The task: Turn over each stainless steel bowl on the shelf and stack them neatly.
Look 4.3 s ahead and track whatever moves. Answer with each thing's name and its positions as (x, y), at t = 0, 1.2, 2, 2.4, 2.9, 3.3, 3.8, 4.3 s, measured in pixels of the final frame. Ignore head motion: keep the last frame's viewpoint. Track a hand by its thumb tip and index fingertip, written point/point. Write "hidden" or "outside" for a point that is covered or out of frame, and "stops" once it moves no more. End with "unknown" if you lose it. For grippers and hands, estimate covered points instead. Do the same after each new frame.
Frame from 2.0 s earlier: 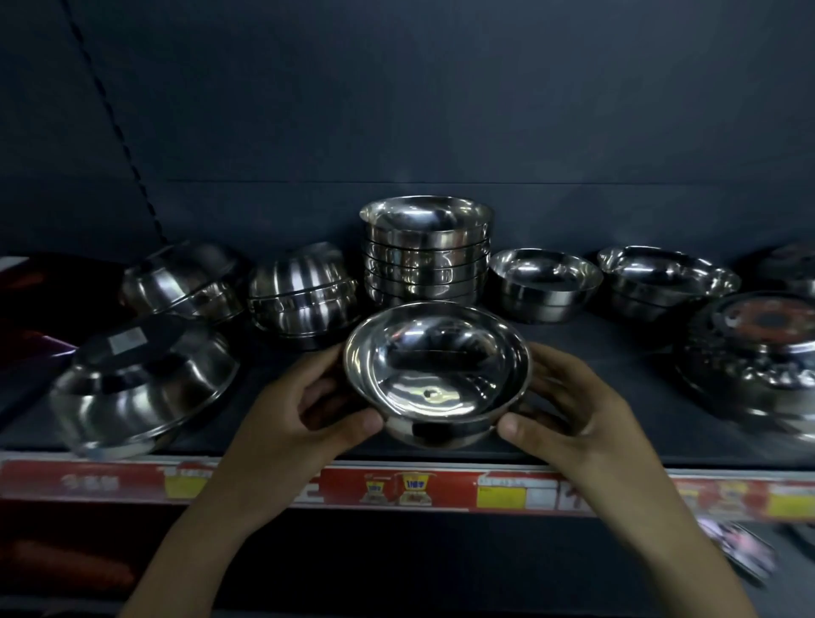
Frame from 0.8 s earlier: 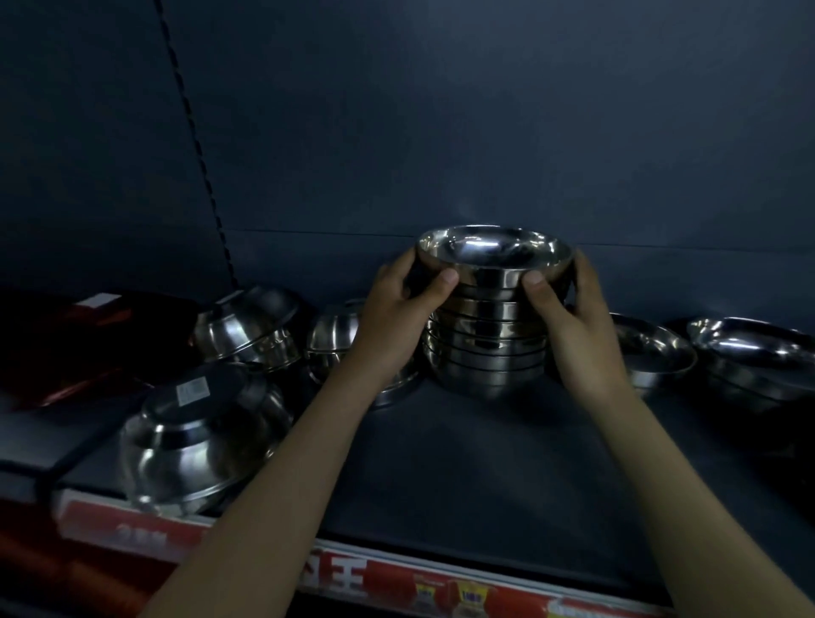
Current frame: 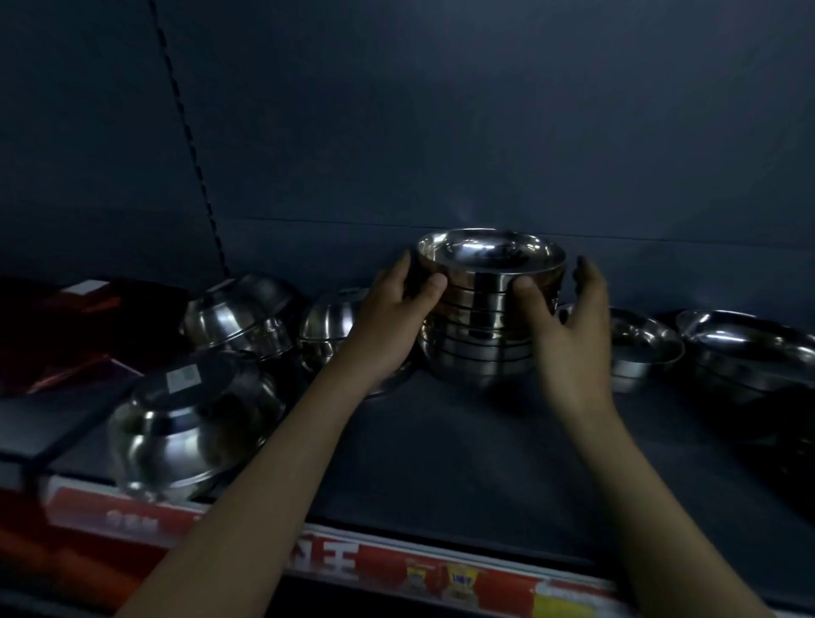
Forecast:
plain stainless steel bowl: (194, 424) (201, 413) (402, 394) (489, 393) (531, 463) (536, 468) (546, 435) (494, 202)
left hand: (452, 271)/(438, 249) (130, 413)/(154, 401) (354, 425)/(342, 370) (436, 451)/(400, 348) (475, 510)/(446, 408) (477, 544)/(449, 457) (465, 510)/(433, 386) (440, 223)/(401, 174)
right hand: (525, 277)/(571, 252) (258, 393)/(260, 397) (457, 407)/(472, 378) (523, 468)/(588, 364) (552, 542)/(620, 440) (572, 586)/(626, 483) (641, 593)/(681, 421) (552, 208)/(597, 161)

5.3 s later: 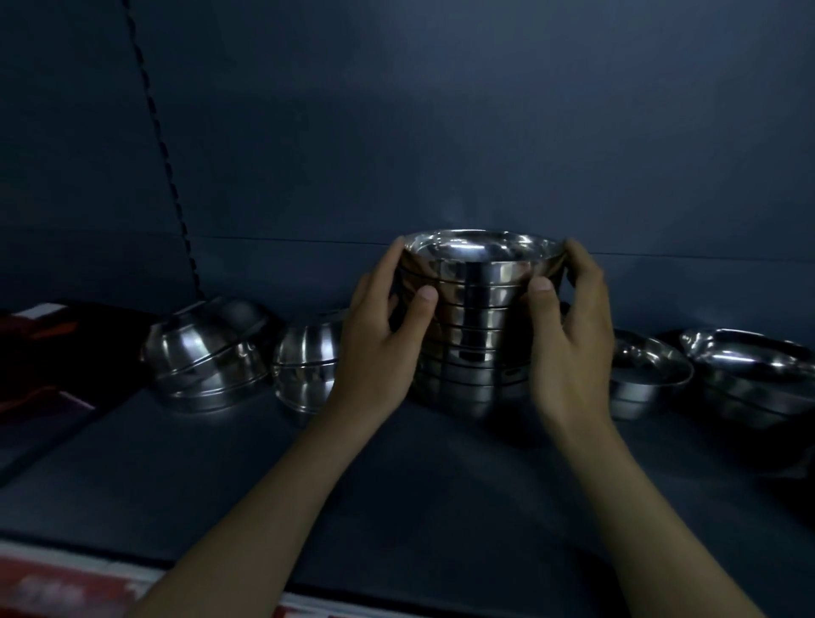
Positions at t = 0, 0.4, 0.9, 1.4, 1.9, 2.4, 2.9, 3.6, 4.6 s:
plain stainless steel bowl: (309, 344) (309, 344) (314, 342) (307, 344) (283, 297) (360, 317) (487, 482) (476, 511) (489, 189)
left hand: (432, 286)/(404, 233) (276, 361)/(276, 334) (285, 354)/(282, 346) (280, 362)/(280, 354) (275, 362)/(229, 311) (296, 397)/(255, 301) (410, 535)/(372, 411) (402, 616)/(410, 409) (435, 206)/(409, 174)
right hand: (545, 281)/(571, 239) (397, 312)/(388, 296) (345, 374)/(378, 316) (349, 376)/(363, 318) (333, 335)/(367, 276) (382, 413)/(478, 283) (576, 576)/(599, 390) outside/(559, 409) (574, 183)/(583, 135)

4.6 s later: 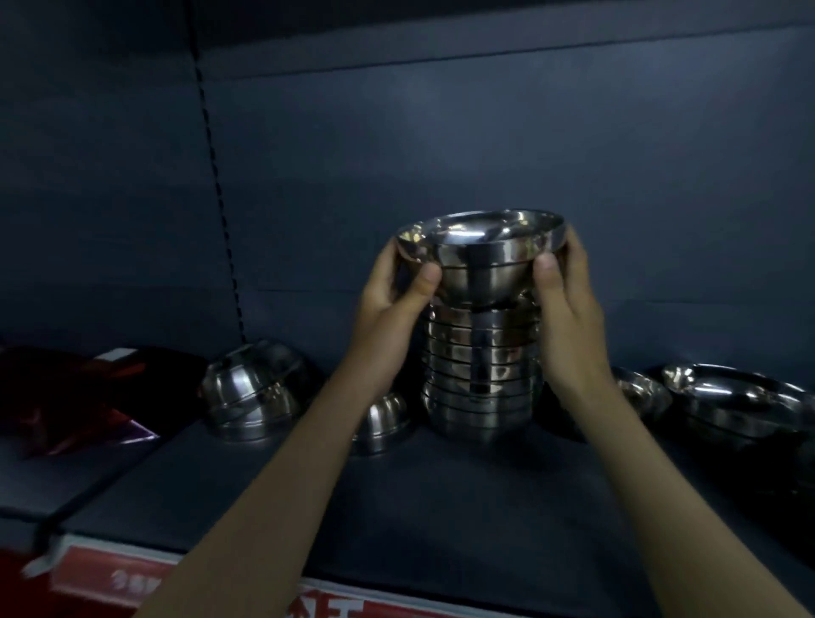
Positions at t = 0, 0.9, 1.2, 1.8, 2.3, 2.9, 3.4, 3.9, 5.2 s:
plain stainless steel bowl: (481, 255) (481, 288) stops
plain stainless steel bowl: (379, 422) (379, 422) (379, 422) (353, 416) (341, 442) (332, 420) (388, 434) (384, 492) (420, 345)
left hand: (441, 267)/(421, 241) (435, 298)/(434, 282) (415, 313)/(397, 292) (351, 413)/(345, 387) (295, 412)/(297, 401) (281, 432)/(268, 392) (335, 492)/(316, 401) (318, 520)/(304, 458) (344, 378)/(321, 324)
right hand: (542, 251)/(549, 215) (543, 297)/(542, 274) (559, 298)/(576, 271) (392, 406)/(392, 387) (382, 425)/(393, 419) (380, 407)/(412, 381) (426, 513)/(452, 405) (443, 531)/(465, 460) (507, 374)/(533, 366)

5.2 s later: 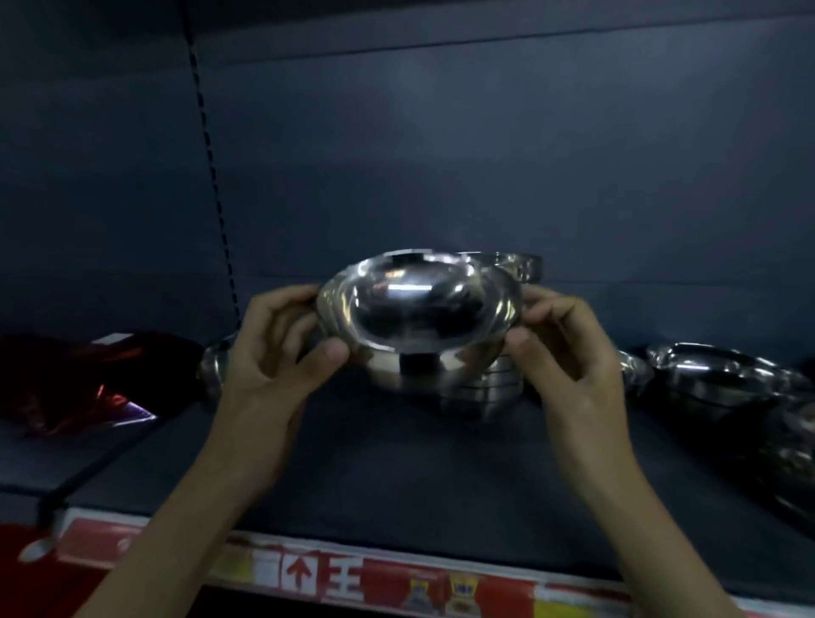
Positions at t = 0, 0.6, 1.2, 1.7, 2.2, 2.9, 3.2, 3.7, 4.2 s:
plain stainless steel bowl: (419, 316) (475, 221) (479, 251) stops
plain stainless steel bowl: (216, 362) (216, 362) (216, 362) (216, 362) (216, 362) (262, 355) (261, 354) (255, 334) (301, 331)
left hand: (349, 340)/(325, 296) (428, 232)/(405, 212) (441, 257)/(419, 249) (312, 323)/(303, 303) (231, 380)/(218, 345) (220, 375)/(213, 363) (230, 377)/(222, 366) (233, 373)/(214, 339) (265, 376)/(241, 332)
right hand: (502, 339)/(526, 332) (520, 220)/(549, 200) (516, 258)/(541, 247) (564, 264)/(582, 241) (306, 340)/(310, 322) (303, 357)/(307, 347) (301, 361)/(306, 349) (299, 338)/(308, 330) (350, 331)/(367, 340)

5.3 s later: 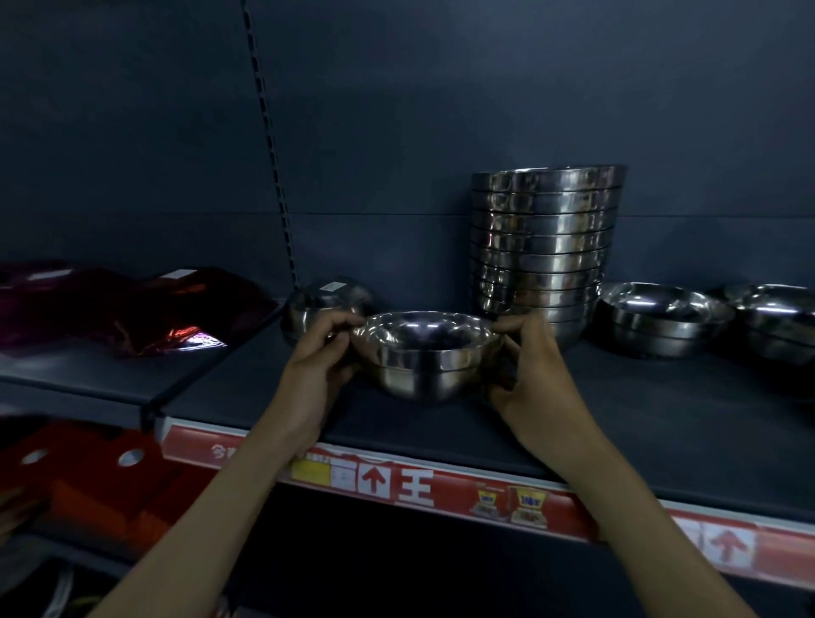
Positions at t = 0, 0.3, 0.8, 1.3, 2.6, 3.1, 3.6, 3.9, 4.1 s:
plain stainless steel bowl: (427, 354) (427, 353) (426, 341) (489, 140) (546, 165) (568, 157) stops
left hand: (351, 339)/(367, 325) (351, 351)/(365, 316) (349, 358)/(355, 319) (389, 163)/(388, 133) (485, 162)/(482, 160) (354, 249)/(348, 230) (310, 314)/(303, 284) (323, 323)/(322, 284) (316, 320)/(320, 291)
right hand: (490, 388)/(490, 332) (494, 390)/(483, 327) (479, 362)/(502, 325) (569, 133)/(603, 118) (613, 152)/(626, 152) (494, 173)/(503, 133) (382, 301)/(390, 287) (380, 316)/(389, 297) (387, 314)/(395, 295)

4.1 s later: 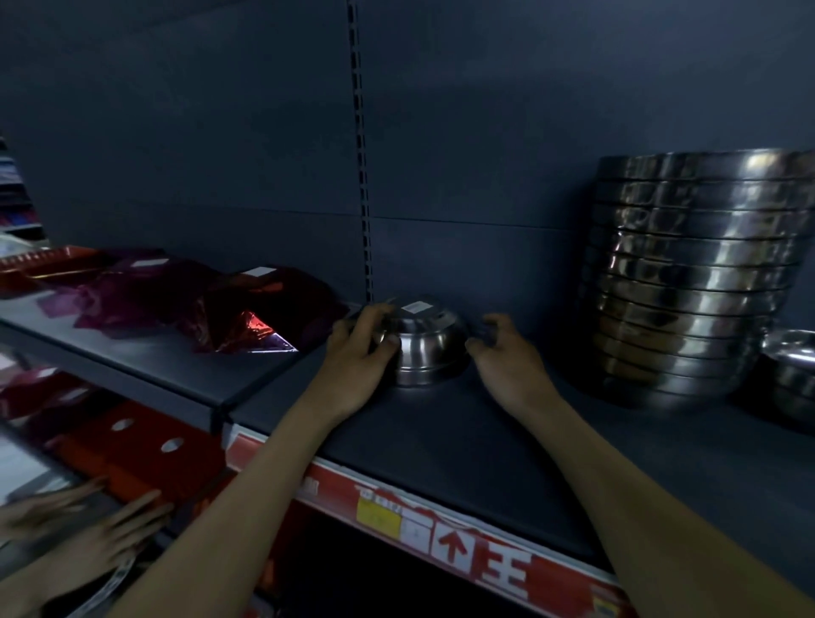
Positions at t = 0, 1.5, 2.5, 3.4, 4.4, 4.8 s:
plain stainless steel bowl: (423, 342) (429, 298) (438, 334) (704, 50) (715, 136) (715, 136)
left hand: (392, 336)/(399, 306) (365, 326)/(359, 284) (382, 351)/(379, 316) (611, 53)/(603, 39) (660, 138)/(620, 110) outside
right hand: (470, 337)/(479, 315) (491, 337)/(493, 279) (491, 341)/(489, 321) (749, 43)/outside (813, 159)/outside outside

